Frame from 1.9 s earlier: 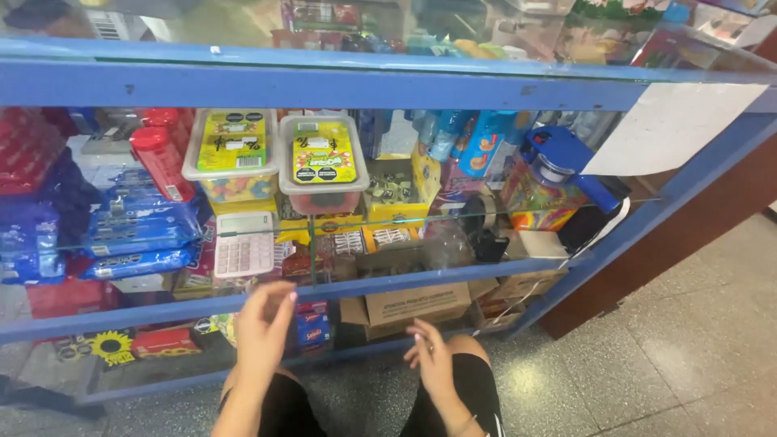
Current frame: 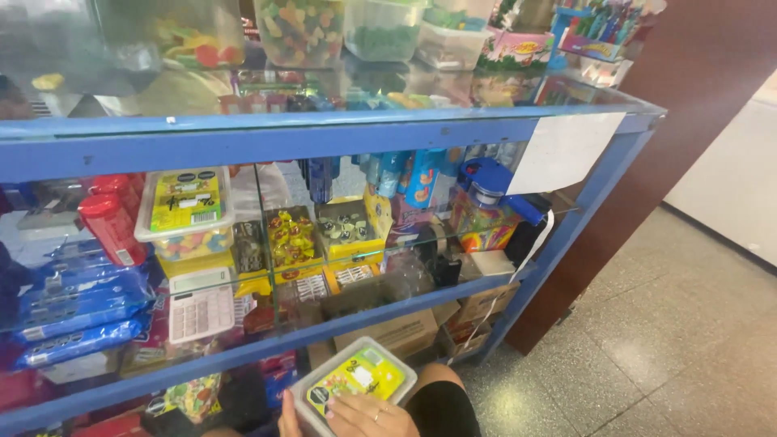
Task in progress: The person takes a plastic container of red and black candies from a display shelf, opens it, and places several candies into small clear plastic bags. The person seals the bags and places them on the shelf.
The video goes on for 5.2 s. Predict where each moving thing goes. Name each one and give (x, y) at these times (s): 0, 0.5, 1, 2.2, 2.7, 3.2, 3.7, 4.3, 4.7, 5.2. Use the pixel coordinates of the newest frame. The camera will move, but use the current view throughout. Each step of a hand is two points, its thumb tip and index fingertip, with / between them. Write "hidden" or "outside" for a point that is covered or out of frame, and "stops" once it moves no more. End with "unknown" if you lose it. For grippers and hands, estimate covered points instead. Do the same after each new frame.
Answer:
clear plastic tub of red and black candies: (352, 395) (354, 394) (356, 394) (337, 409) (361, 418) (316, 417) (326, 423) (363, 409) (351, 342) (317, 315)
tub lid with yellow label: (353, 384) (356, 384) (358, 385) (395, 375) (409, 356) (428, 330) (431, 341) hidden hidden hidden

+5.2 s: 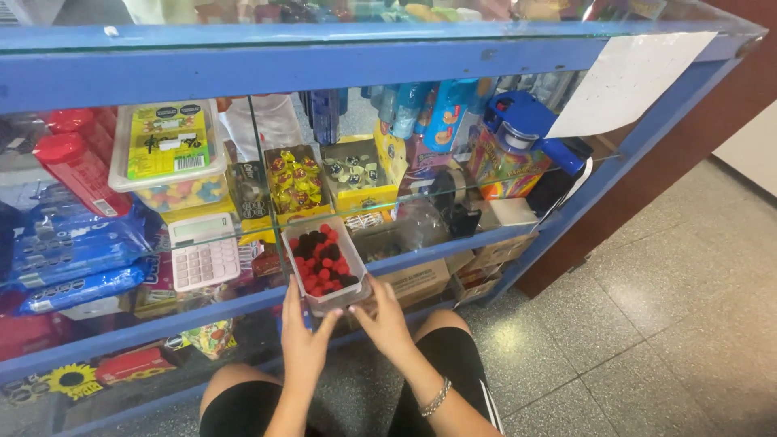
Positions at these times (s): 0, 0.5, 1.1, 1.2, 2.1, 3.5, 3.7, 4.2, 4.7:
clear plastic tub of red and black candies: (324, 263) (313, 251) stops
small clear plastic bag: hidden hidden (407, 215) (400, 242) (385, 348) (350, 310) (348, 312) (340, 308) (337, 309)
left hand: (340, 310)/(293, 275) (311, 315)/(283, 287) (321, 368)/(324, 357) (330, 358)/(336, 347) (399, 360)/(400, 335) (369, 317)/(362, 299) (366, 321)/(364, 300) (359, 315)/(356, 299) (355, 317)/(353, 298)
right hand: (352, 308)/(364, 271) (339, 294)/(347, 278) (423, 228)/(418, 224) (409, 257)/(405, 254) (372, 380)/(385, 347) (340, 252)/(333, 243) (313, 234)/(316, 246) (324, 240)/(312, 243) (313, 230)/(304, 216)

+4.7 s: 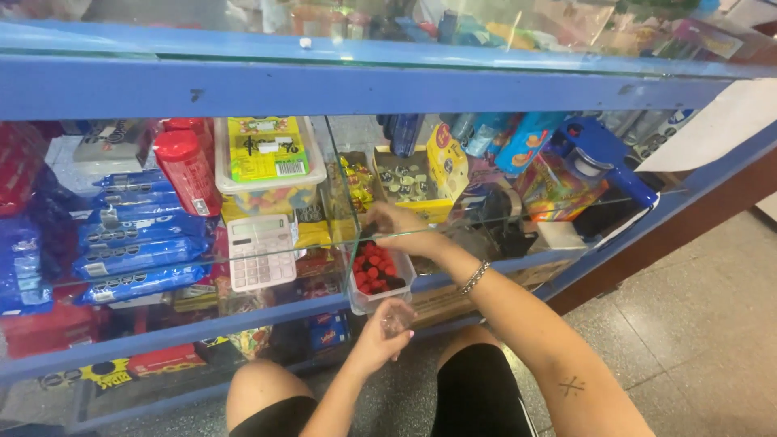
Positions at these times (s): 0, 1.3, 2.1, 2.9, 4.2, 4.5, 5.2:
small clear plastic bag: (393, 323) (405, 337) (404, 342) (397, 323) (396, 325) (400, 327) (402, 327)
left hand: (412, 333)/(409, 313) (417, 353)/(423, 323) (412, 361)/(418, 339) (409, 329)/(407, 320) (397, 334)/(396, 310) stops
right hand: (375, 240)/(368, 226) (415, 323)/(402, 318) (420, 340)/(404, 337) (428, 324)/(436, 323) (409, 337)/(401, 322) (414, 332)/(405, 321) (411, 327)/(419, 322)

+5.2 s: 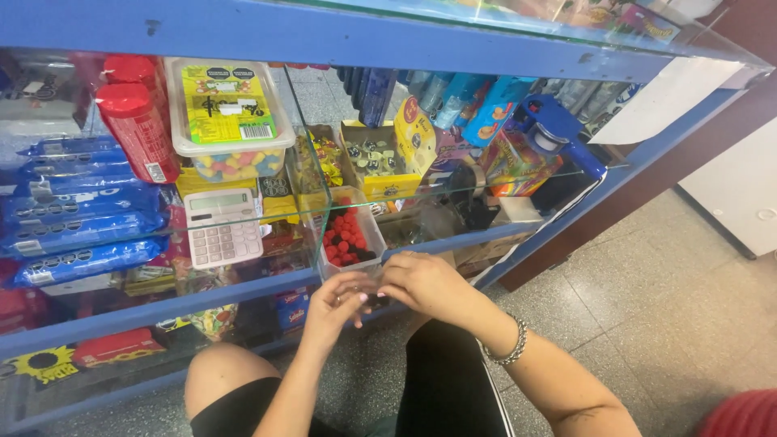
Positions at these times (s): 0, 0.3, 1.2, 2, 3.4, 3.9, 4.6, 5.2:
handful of red candies: hidden hidden hidden hidden hidden hidden (371, 260) (372, 291)
left hand: (367, 297)/(366, 276) (385, 319)/(382, 288) (387, 313)/(388, 307) (380, 316)/(384, 283) (376, 316)/(384, 289) (378, 317)/(386, 292) (376, 319)/(383, 289) (383, 323)/(387, 296)
right hand: (380, 292)/(387, 287) (380, 296)/(388, 291) (359, 301)/(363, 300) (393, 239)/(387, 236) (343, 243)/(342, 244) (340, 255)/(331, 250) (375, 265)/(361, 254) (384, 293)/(377, 286)

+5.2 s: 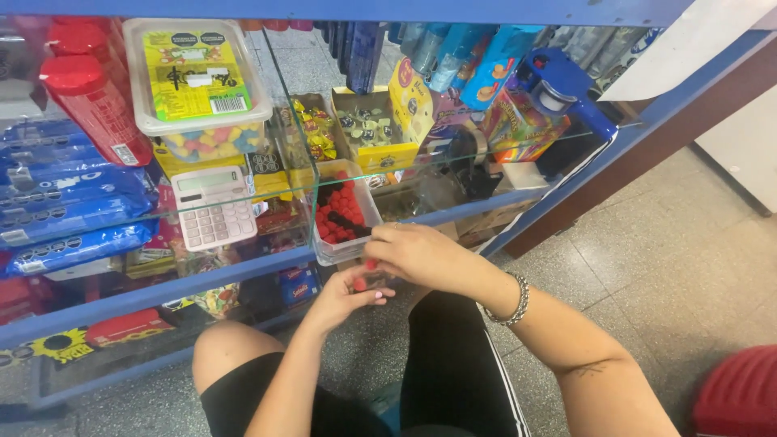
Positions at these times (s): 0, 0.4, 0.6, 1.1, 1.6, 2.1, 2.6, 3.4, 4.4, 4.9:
small clear plastic bag: (368, 283) (368, 281) (367, 281) (367, 279) (370, 269) (373, 277) (377, 269) (379, 267) (379, 270) (395, 269)
handful of red candies: (369, 266) (368, 279) (366, 277) (367, 279) (369, 271) (372, 277) (377, 270) (379, 267) (379, 271) (393, 273)
left hand: (383, 297)/(386, 269) (381, 296)/(385, 267) (381, 295)/(384, 269) (381, 290)/(384, 265) (376, 285)/(376, 257) (377, 289)/(375, 267) (375, 280)/(374, 269) (374, 275)/(376, 260) (368, 266)/(373, 255) (373, 264)/(379, 256)
right hand: (381, 267)/(374, 260) (376, 271)/(367, 269) (371, 272)/(366, 268) (384, 289)/(371, 270) (390, 270)/(389, 261) (381, 289)/(380, 272) (389, 280)/(385, 264) (394, 265)/(386, 261) (389, 259)/(388, 254) (420, 257)/(414, 249)

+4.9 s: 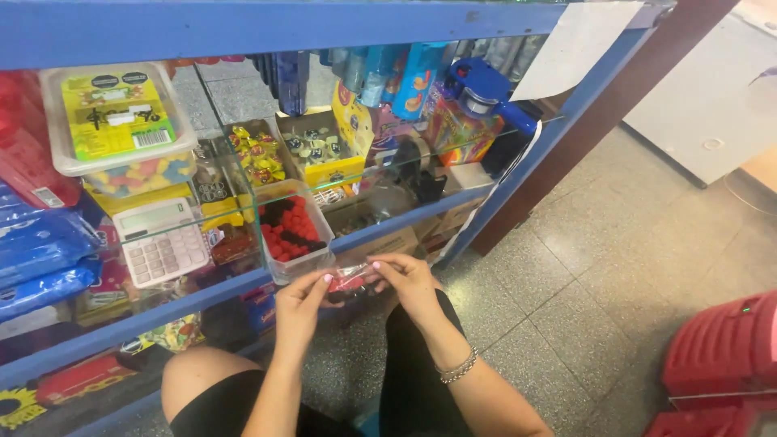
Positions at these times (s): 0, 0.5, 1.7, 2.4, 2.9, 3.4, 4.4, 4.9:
small clear plastic bag: (350, 279) (364, 252) (344, 230) (343, 232) (360, 285) (360, 298) (353, 291) (355, 291)
handful of red candies: (348, 283) (364, 252) (344, 230) (340, 232) (357, 286) (358, 298) (351, 290) (352, 291)
left hand: (328, 277)/(333, 268) (354, 246)/(360, 239) (321, 235)/(328, 234) (341, 240)/(344, 226) (359, 296)/(363, 277) (359, 306)/(364, 294) (352, 299)/(357, 285) (352, 299)/(358, 285)
right hand: (373, 264)/(366, 258) (375, 240)/(373, 233) (360, 225)/(359, 223) (368, 217)/(361, 223) (441, 165)/(441, 170) (445, 165)/(449, 157) (444, 177)/(446, 180) (446, 179)/(455, 187)

